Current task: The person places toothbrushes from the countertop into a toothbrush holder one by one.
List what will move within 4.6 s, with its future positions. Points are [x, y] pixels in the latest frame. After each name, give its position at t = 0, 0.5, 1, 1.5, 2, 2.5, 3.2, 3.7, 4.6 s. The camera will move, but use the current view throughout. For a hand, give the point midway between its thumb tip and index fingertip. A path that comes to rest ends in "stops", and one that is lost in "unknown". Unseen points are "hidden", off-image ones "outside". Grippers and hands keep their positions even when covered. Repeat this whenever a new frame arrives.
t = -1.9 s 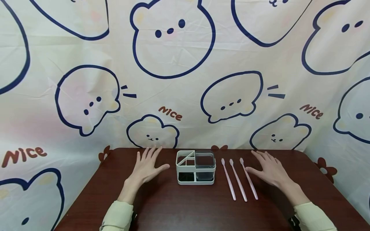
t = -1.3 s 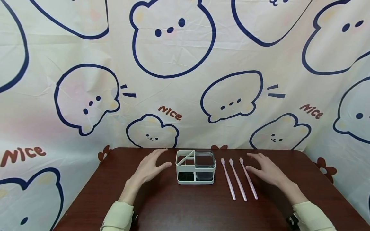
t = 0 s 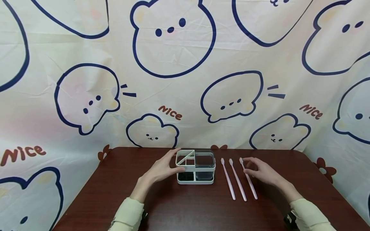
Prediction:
pink toothbrush: [249, 179] [249, 179] [249, 179] [249, 179] [248, 179] [248, 179] [250, 177] [249, 168] [243, 157]
right hand: [240, 165] [240, 167] [239, 168] [239, 169] [238, 171] [238, 172] [240, 168] [240, 159] [234, 147]

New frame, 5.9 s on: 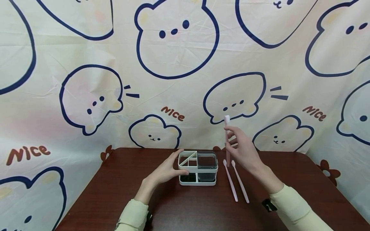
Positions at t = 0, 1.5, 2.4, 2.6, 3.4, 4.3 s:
pink toothbrush: [227, 142] [201, 138] [192, 151] [191, 154] [191, 159] [190, 158]
right hand: [221, 136] [195, 134] [186, 145] [184, 148] [184, 153] [188, 156]

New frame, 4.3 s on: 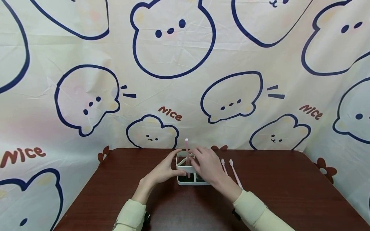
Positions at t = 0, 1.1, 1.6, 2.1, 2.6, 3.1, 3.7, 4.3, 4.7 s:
right hand: [185, 156] [209, 157] [216, 158] [221, 161] [225, 165] [229, 168] [228, 169] [227, 172] [228, 172]

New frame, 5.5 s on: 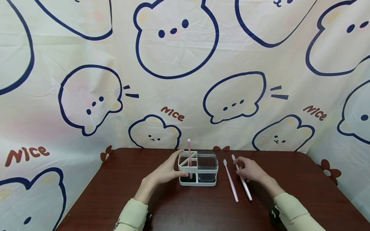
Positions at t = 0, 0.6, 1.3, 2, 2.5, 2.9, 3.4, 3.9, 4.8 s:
pink toothbrush: [242, 178] [241, 173] [236, 167] [230, 157] [221, 150] [214, 144] [204, 142] [198, 145] [195, 156]
right hand: [231, 167] [230, 162] [225, 156] [219, 146] [212, 141] [206, 138] [197, 137] [191, 138] [188, 150]

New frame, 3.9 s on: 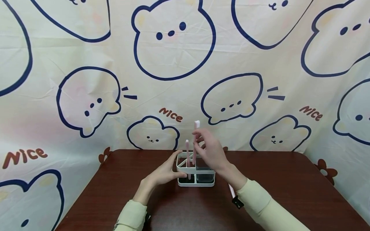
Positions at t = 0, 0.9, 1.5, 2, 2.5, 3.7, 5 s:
pink toothbrush: [196, 145] [193, 157] stops
pink toothbrush: [232, 190] [232, 190] [232, 190] [232, 190] [232, 190] [232, 190] [229, 181]
right hand: [189, 139] [186, 151] [186, 157] [188, 158] [197, 157] [218, 161] [221, 171]

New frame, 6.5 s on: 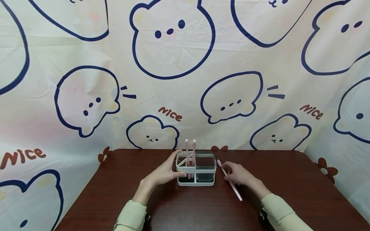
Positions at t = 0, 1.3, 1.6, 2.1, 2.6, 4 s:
pink toothbrush: [230, 180] [227, 161] [223, 156] [213, 148] [207, 144] [193, 158]
right hand: [219, 173] [218, 152] [214, 146] [206, 139] [199, 136] [187, 160]

